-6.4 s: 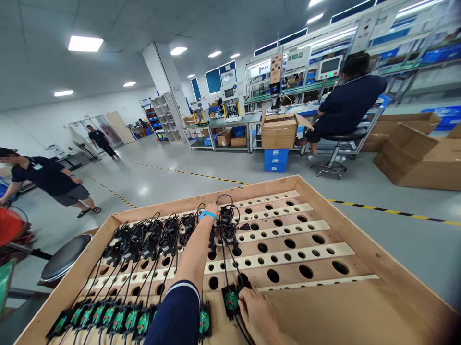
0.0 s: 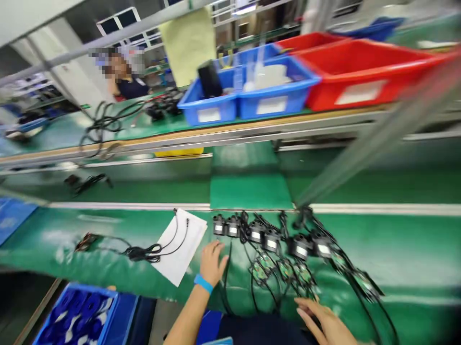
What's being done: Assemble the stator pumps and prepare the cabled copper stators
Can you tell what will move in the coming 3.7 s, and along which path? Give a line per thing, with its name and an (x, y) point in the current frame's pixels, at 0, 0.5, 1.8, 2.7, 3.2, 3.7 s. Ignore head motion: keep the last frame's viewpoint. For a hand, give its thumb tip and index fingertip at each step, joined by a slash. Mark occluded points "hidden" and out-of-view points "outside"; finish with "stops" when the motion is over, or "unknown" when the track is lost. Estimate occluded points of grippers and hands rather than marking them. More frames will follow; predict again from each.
black cabled pumps with green circuit boards: (337, 263) (337, 263) (366, 278) (350, 267) (342, 256) (365, 263)
left hand: (222, 254)/(221, 244) (314, 250)/(325, 257) (350, 268)/(365, 268) (334, 259)/(349, 255) (310, 250)/(312, 254) (306, 245)/(314, 248)
right hand: (301, 314)/(294, 305) (402, 344)/(379, 322) (417, 322)/(409, 318) (409, 303)/(389, 277) (389, 274)/(372, 264) (429, 280)/(427, 278)

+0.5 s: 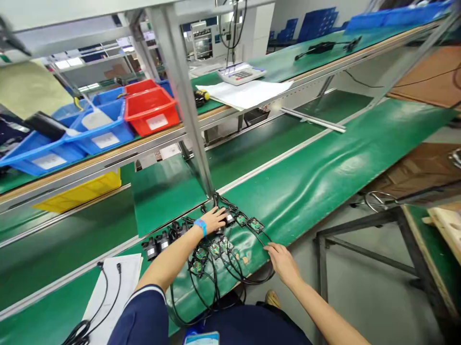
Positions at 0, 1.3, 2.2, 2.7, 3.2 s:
black cabled pumps with green circuit boards: (241, 224) (258, 224) (247, 223) (243, 219) (255, 215)
left hand: (220, 226)/(228, 227) (247, 223)/(254, 218) (233, 224)/(239, 216) (221, 227)/(224, 229) (221, 225)/(225, 223)
right hand: (272, 253)/(264, 248) (277, 234)/(275, 235) (271, 226)/(262, 216) (262, 215)/(255, 214) (277, 206)/(276, 206)

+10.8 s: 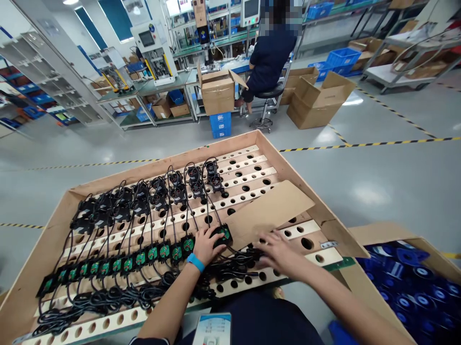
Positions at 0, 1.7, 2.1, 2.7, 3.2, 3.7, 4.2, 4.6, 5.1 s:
left hand: (223, 244)/(223, 234) outside unknown

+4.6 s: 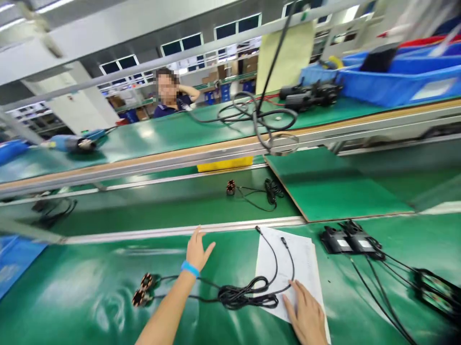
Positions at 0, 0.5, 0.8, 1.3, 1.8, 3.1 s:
pair of copper stators with black cables: (252, 194) (255, 186) (236, 197) (202, 217) (183, 231) (195, 259)
left hand: (211, 244)/(204, 235) (238, 190)/(237, 184) unknown

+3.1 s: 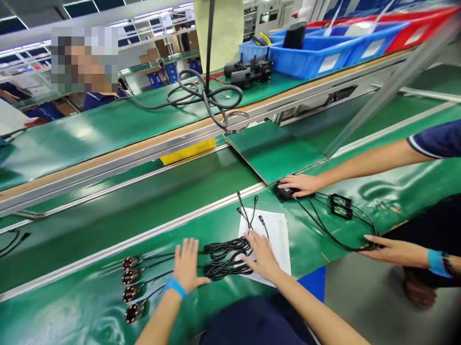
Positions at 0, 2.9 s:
pair of copper stators with black cables: (180, 254) (176, 273)
left hand: (207, 279)/(195, 242) outside
right hand: (242, 256)/(243, 234) (224, 303)/(218, 296)

